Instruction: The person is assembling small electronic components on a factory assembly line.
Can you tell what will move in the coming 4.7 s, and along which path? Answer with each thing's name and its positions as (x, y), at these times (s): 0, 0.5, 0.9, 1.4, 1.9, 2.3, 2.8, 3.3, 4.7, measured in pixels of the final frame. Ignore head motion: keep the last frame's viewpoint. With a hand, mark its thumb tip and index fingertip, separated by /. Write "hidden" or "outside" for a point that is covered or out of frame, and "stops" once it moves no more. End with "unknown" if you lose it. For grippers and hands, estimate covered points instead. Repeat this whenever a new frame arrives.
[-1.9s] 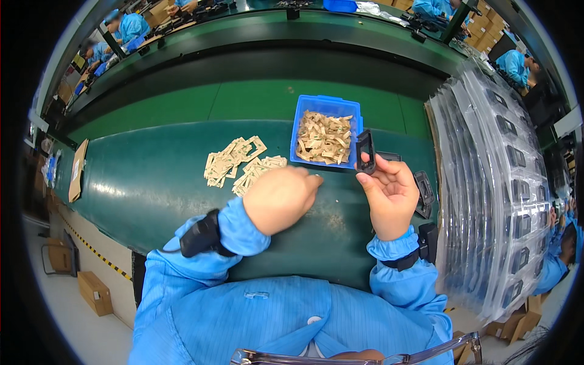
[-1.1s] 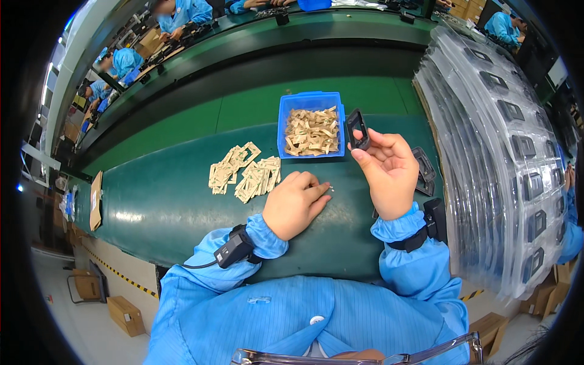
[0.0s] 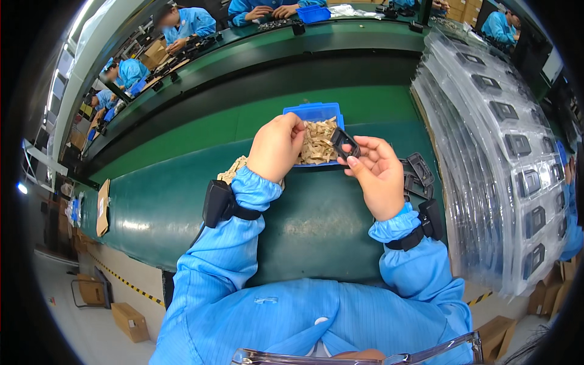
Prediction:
black plastic housing: (345, 145) (344, 170) (352, 172) (354, 174) (356, 174) (355, 174) (352, 183) (351, 186) (418, 167)
black plastic housing: (378, 150) (378, 150) (378, 150) (378, 150) (378, 150) (378, 150) (378, 150) (378, 150) (326, 216)
left hand: (300, 131)/(297, 127) (335, 161)/(343, 152) (334, 176)/(340, 162) (336, 180)/(341, 164) (335, 180)/(341, 163) (333, 178)/(341, 162) (335, 172)/(342, 166) (339, 178)/(326, 177) (254, 211)/(251, 204)
right hand: (348, 160)/(352, 140) (353, 165)/(349, 157) (346, 176)/(348, 162) (349, 175)/(348, 162) (349, 174)/(348, 162) (349, 174)/(349, 163) (356, 169)/(350, 164) (358, 163)/(352, 170) (332, 229)/(328, 206)

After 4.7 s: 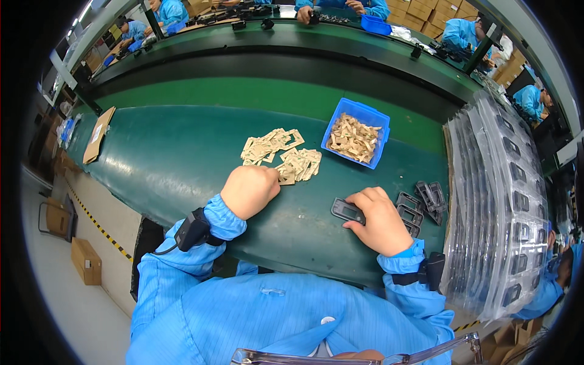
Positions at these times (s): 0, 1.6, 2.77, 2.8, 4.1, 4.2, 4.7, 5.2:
adhesive gasket with tan backing: hidden (384, 171) (435, 166) (432, 165) (374, 157) (376, 158) (377, 161) (364, 154)
left hand: (274, 186)/(274, 178) (345, 134)/(345, 128) (369, 137)/(378, 130) (365, 134)/(372, 128) (362, 170)/(363, 172) (364, 170)/(365, 172) (364, 170)/(362, 168) (343, 138)/(338, 136)
right hand: (349, 226)/(353, 203) (396, 175)/(390, 176) (445, 174)/(437, 166) (440, 172)/(431, 165) (376, 179)/(382, 170) (377, 179)/(383, 171) (375, 181)/(382, 173) (380, 174)/(384, 174)

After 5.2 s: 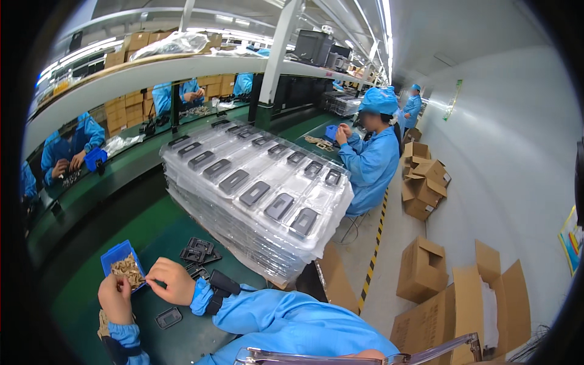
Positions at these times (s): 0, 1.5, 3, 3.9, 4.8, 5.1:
black plastic housing: (169, 318) (173, 320) (171, 326) (172, 323) (140, 288) (146, 277)
adhesive gasket with tan backing: (137, 279) (167, 317) hidden hidden hidden hidden
left hand: (125, 281)/(121, 283) (175, 335)/(166, 320) (163, 320)/(154, 314) (164, 323)/(158, 311) (134, 287)/(127, 283) (135, 277)/(131, 274)
right hand: (152, 281)/(152, 279) (184, 322)/(177, 315) (183, 309)/(184, 306) (177, 323)/(174, 312) (147, 284)/(143, 280) (158, 287)/(147, 273)

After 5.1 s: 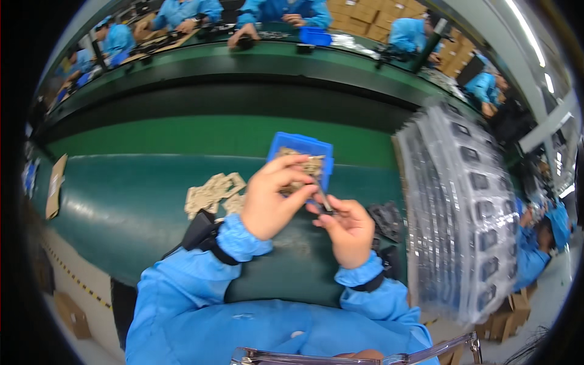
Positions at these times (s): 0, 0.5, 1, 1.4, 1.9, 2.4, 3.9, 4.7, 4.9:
black plastic housing: (322, 201) (316, 194) (323, 205) (319, 207) (321, 210) (321, 214) (307, 193) (314, 208) (315, 200)
left hand: (309, 190)/(306, 182) (308, 186)/(307, 184) (304, 183)/(311, 170) (321, 212)/(327, 200) (318, 214)/(326, 203) (322, 207)/(322, 205) (293, 190)/(296, 181) (308, 209)/(312, 201) (294, 181)/(292, 177)
right hand: (322, 217)/(325, 196) (319, 218)/(323, 198) (341, 205)/(335, 196) (330, 213)/(328, 203) (330, 215)/(330, 204) (335, 205)/(332, 195) (308, 216)/(312, 196) (313, 221)/(316, 203) (317, 221)/(323, 203)

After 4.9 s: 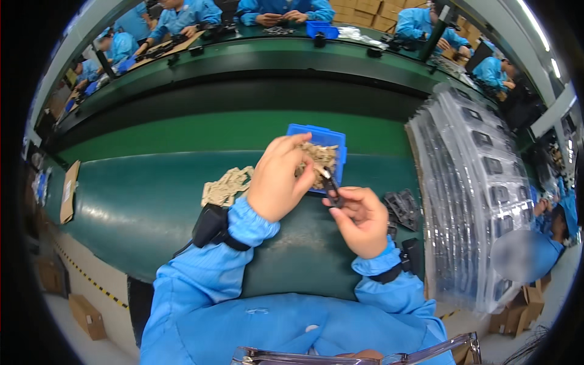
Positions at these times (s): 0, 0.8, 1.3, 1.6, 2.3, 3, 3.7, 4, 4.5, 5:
black plastic housing: (330, 189) (333, 203) (334, 207) (338, 208) (404, 212) (394, 196) (413, 198) (430, 202) (320, 260) (428, 305)
small stack of black housings: (402, 208) (402, 208) (402, 208) (402, 208) (402, 208) (389, 198) (409, 201) (420, 206) (311, 265) (424, 317)
left hand: (309, 170)/(306, 166) (329, 202)/(336, 187) (329, 201)/(336, 193) (331, 202)/(322, 200) (311, 250)/(315, 239) (313, 248)/(319, 239) (314, 252)/(318, 247) (313, 252)/(319, 247) (316, 283)/(329, 235) (306, 299)/(314, 245)
right hand: (333, 211)/(338, 191) (342, 199)/(346, 191) (348, 194)/(344, 192) (361, 188)/(343, 193) (390, 225)/(405, 205) (389, 204)/(397, 186) (401, 205)/(410, 194) (413, 203)/(421, 192) (331, 231)/(315, 229) (410, 314)/(436, 262)

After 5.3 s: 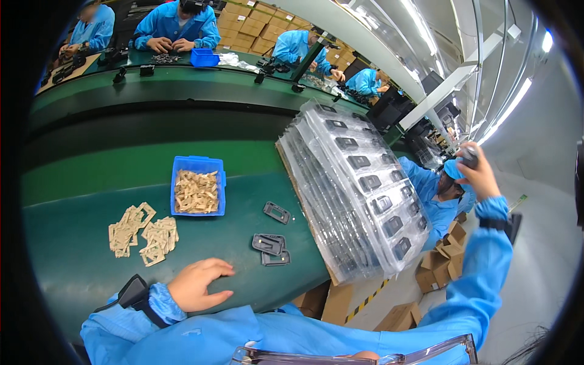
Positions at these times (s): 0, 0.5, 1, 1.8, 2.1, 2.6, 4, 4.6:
black plastic housing: (468, 158) (357, 106) (364, 116) (377, 133) (386, 131) hidden hidden hidden
small stack of black housings: (468, 158) (356, 105) (362, 115) (376, 132) (385, 131) hidden hidden hidden
bunch of black plastic housings: (270, 248) (270, 248) (270, 248) (270, 248) (270, 248) (270, 248) (266, 252) (399, 169)
black plastic housing: (276, 213) (276, 213) (276, 213) (276, 213) (276, 213) (276, 213) (266, 253) (400, 169)
left hand: (228, 296)/(229, 266) (231, 296)/(231, 285) (230, 293)/(230, 284) stops
right hand: (455, 166)/(458, 145) (359, 121)/(356, 101) (364, 131)/(360, 112) (377, 148)/(373, 130) (382, 149)/(380, 128) (364, 166)/(362, 149) (264, 264)/(263, 234) (395, 183)/(393, 163)

